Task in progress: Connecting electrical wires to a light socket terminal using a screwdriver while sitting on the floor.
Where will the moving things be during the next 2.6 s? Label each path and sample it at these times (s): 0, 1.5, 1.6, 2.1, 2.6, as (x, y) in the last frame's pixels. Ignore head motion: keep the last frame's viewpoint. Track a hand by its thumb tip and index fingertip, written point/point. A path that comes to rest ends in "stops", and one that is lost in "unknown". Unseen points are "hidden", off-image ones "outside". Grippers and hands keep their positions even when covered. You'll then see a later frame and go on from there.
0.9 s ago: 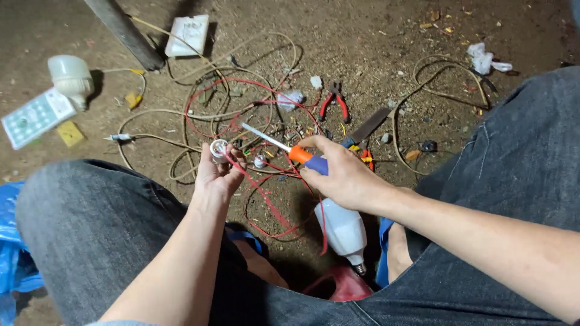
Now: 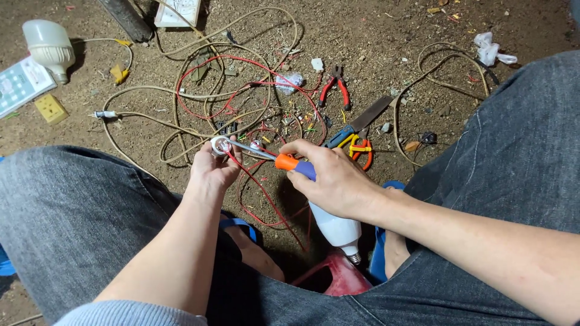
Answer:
screwdriver with orange and blue handle: (282, 160) (286, 166) (284, 167) (281, 171) (282, 173)
white light socket with red wire: (220, 145) (229, 155) stops
left hand: (209, 141)/(221, 146) (221, 149)/(225, 153) (221, 151)/(226, 155) (215, 150)/(227, 156) (216, 148)/(223, 153)
right hand: (294, 176)/(280, 155) (300, 164)/(292, 183) (296, 170)/(296, 180) (290, 179)/(293, 175) (298, 175)/(299, 182)

